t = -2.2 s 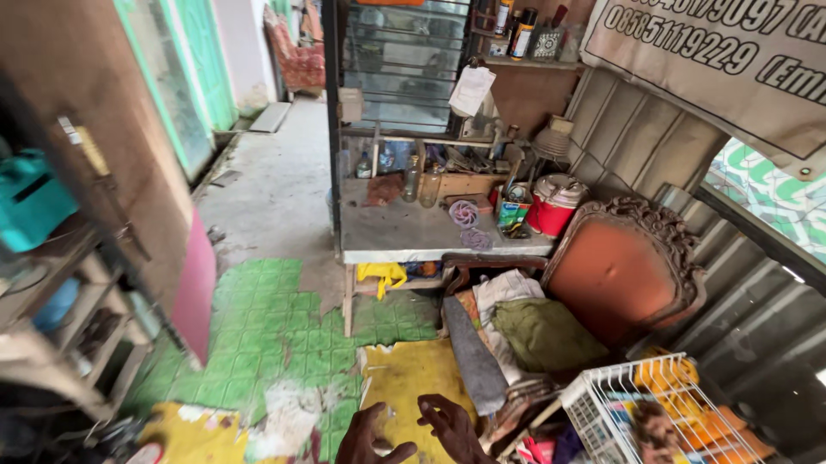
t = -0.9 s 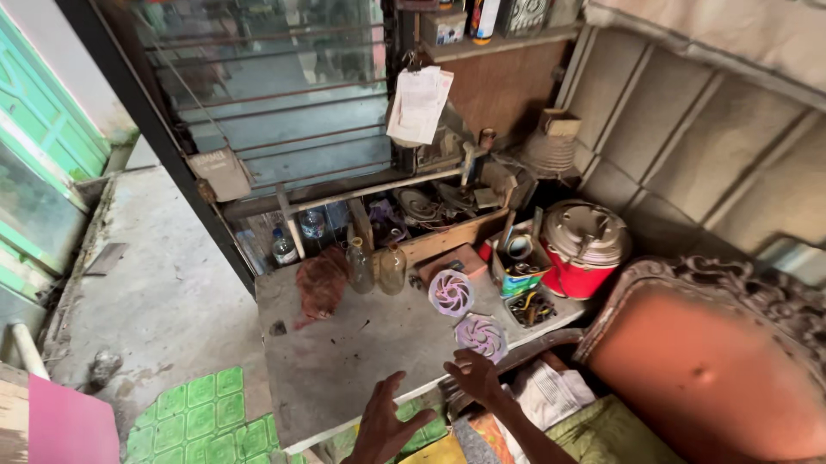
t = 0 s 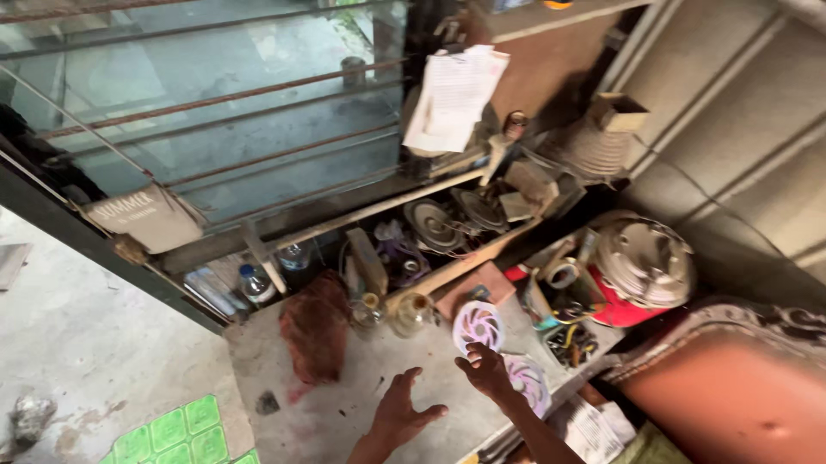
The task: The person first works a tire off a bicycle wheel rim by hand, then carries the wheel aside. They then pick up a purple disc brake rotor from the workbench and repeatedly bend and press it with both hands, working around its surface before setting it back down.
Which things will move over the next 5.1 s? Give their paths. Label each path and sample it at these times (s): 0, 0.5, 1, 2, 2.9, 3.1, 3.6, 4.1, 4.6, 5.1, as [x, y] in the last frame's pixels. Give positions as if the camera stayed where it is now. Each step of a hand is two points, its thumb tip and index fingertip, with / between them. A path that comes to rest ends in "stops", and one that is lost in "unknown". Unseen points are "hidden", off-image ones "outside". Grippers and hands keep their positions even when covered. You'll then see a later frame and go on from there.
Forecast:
reddish-brown rag: [315, 331] [315, 331] [321, 350] [279, 351] [279, 351] [279, 351] [279, 351] [308, 381] [306, 389] [331, 398]
slim clear glass bottle: [366, 313] [366, 313] [366, 313] [331, 327] [320, 280] [323, 284] [321, 292] stops
wide yellowish glass bottle: [412, 314] [412, 314] [412, 314] [398, 356] [355, 319] [354, 320] [356, 322] [359, 323] [360, 330] [360, 330]
left hand: [463, 407]/[429, 353] [368, 345]/[349, 317] [338, 359]/[343, 338] [344, 322]/[327, 303] [327, 270]/[293, 234] [329, 277]/[284, 231] [317, 289]/[277, 255] [330, 373]/[321, 344] [323, 313]/[316, 314] [319, 301]/[304, 293]
right hand: [442, 350]/[458, 333] [415, 345]/[445, 304] [406, 333]/[427, 288] [386, 373]/[403, 324] [332, 330]/[358, 288] [332, 330]/[366, 293] [335, 339]/[370, 309] [324, 328]/[361, 326] [350, 325]/[362, 313] [357, 335]/[382, 316]

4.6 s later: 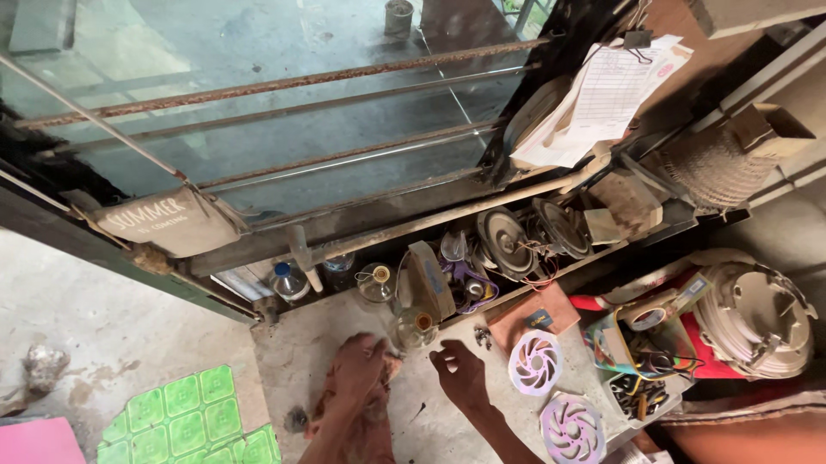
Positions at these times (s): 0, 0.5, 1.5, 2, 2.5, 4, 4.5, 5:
reddish-brown rag: [364, 410] [383, 412] stops
purple disc brake rotor: [536, 362] [536, 362] [562, 354] [549, 389] [602, 411] outside outside outside
left hand: [391, 326]/[380, 323] [389, 312]/[369, 299] [541, 414]/[515, 400] [588, 400]/[562, 383] outside/[643, 446] outside outside outside
right hand: [420, 342]/[433, 328] [429, 358]/[457, 336] [589, 368]/[592, 367] [628, 461]/[627, 459] outside outside outside outside

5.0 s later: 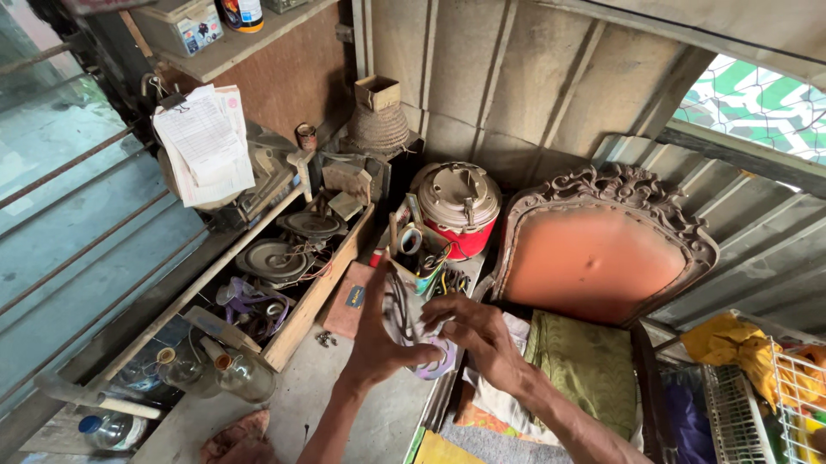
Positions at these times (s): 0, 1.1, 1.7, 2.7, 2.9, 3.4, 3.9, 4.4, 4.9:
purple disc brake rotor: [401, 307] [384, 298] [383, 302] [391, 299] [386, 293] [395, 303] [408, 327] [402, 350] [400, 355]
left hand: [437, 358]/[386, 258] [429, 314]/[385, 252] [435, 332]/[399, 251] [433, 339]/[385, 249] [429, 335]/[377, 243] [435, 345]/[378, 246] [421, 368]/[409, 277] [377, 346]/[412, 328] [364, 353]/[416, 327]
right hand: [452, 331]/[431, 317] [431, 309]/[438, 307] [442, 309]/[445, 308] [447, 303]/[443, 311] [447, 305]/[440, 304] [437, 308]/[434, 325] [424, 319]/[426, 338] [416, 320]/[416, 337] [428, 314]/[421, 325]

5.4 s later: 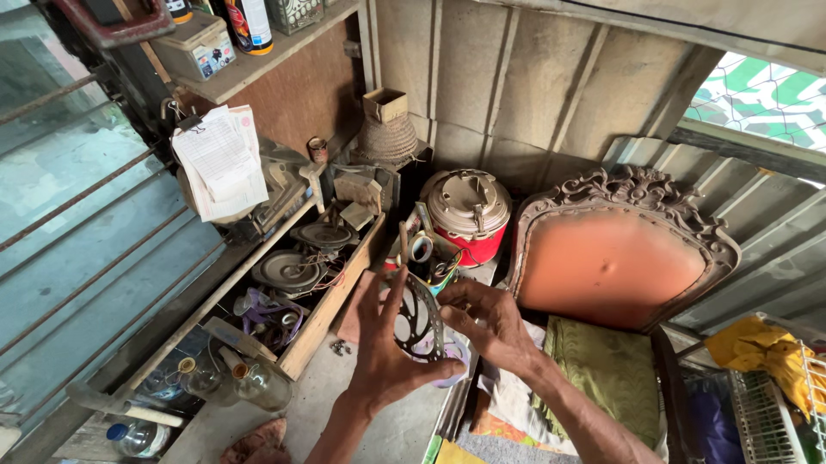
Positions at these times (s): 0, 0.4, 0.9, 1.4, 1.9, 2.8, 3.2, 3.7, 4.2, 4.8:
purple disc brake rotor: [416, 320] [412, 319] [422, 329] [415, 345] [409, 354] [405, 363] [404, 344] [400, 337] [402, 347] [414, 360]
left hand: [460, 372]/[402, 269] [456, 364]/[410, 271] [471, 387]/[408, 278] [444, 405]/[396, 288] [427, 413]/[387, 290] [364, 387]/[414, 332] [447, 394]/[402, 305] [445, 378]/[422, 300] [449, 388]/[427, 313] [436, 411]/[415, 316]
right hand: [444, 312]/[440, 302] [449, 308]/[448, 303] [450, 315]/[445, 310] [434, 320]/[431, 322] [427, 323]/[418, 320] [448, 318]/[438, 318] [478, 316]/[466, 309] [442, 336]/[438, 309] [453, 324]/[452, 319] [478, 429]/[478, 431]

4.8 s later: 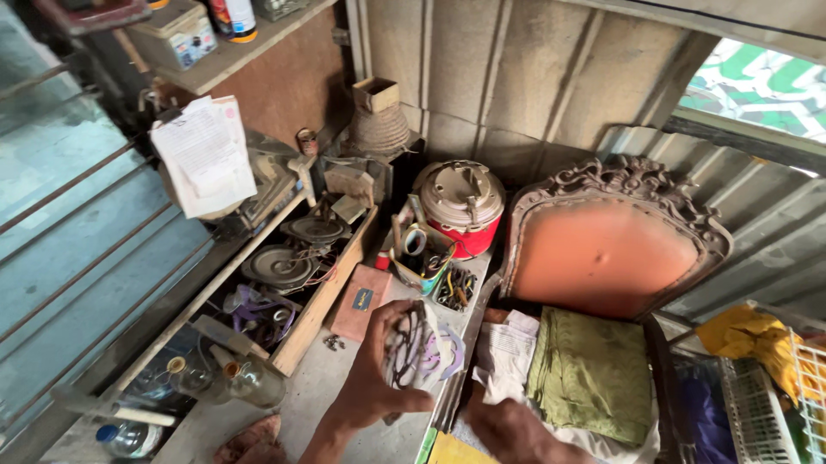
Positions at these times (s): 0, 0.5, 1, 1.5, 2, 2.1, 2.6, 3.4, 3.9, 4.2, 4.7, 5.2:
purple disc brake rotor: [407, 351] [406, 356] [442, 377] [436, 380] [418, 382] [414, 379] [401, 371] [428, 390] [448, 398] [445, 398] [434, 400] [434, 405]
left hand: [429, 402]/[408, 306] [348, 357]/[424, 311] [451, 448]/[453, 323] [422, 419]/[449, 329] [369, 387]/[435, 342] [357, 383]/[429, 340] [333, 375]/[404, 342] [432, 453]/[447, 343] [454, 453]/[467, 377] [463, 458]/[465, 380] outside/[461, 385] outside/[464, 386]
right hand: [473, 419]/[472, 420] [481, 440]/[475, 443] [469, 342]/[464, 345] [471, 347]/[466, 352] [465, 347]/[459, 349] [465, 349]/[458, 350] [473, 347]/[464, 346] [494, 345]/[499, 350] [483, 336]/[468, 335] [476, 337]/[464, 336] [467, 359]/[462, 338] [463, 353]/[466, 349]

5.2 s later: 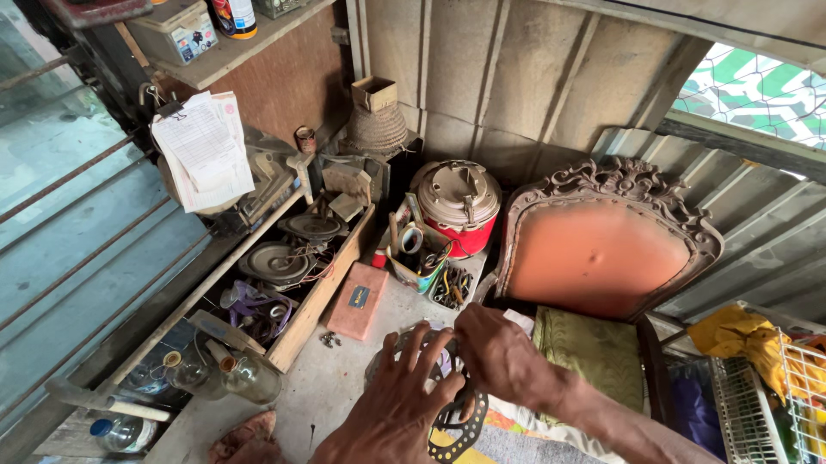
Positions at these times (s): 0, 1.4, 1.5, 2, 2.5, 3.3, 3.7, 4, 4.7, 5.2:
purple disc brake rotor: [430, 392] [444, 328] [437, 322] [437, 302] [437, 329] [436, 356] [434, 356] [439, 351] [425, 363] [427, 350]
left hand: [462, 459]/[460, 372] [480, 431]/[441, 336] [469, 388]/[445, 330] [421, 325]/[430, 308] [405, 322]/[420, 323] [396, 319]/[402, 323] [392, 323]/[400, 327] [401, 327]/[413, 323] [412, 335]/[419, 345] [399, 318]/[402, 337]
right hand: [459, 342]/[462, 338] [457, 323]/[457, 330] [449, 321]/[449, 325] [433, 302]/[432, 306] [430, 310]/[428, 322] [441, 313]/[443, 327] [462, 315]/[462, 321] [462, 312]/[469, 322] [439, 336]/[443, 347] [444, 312]/[431, 311]

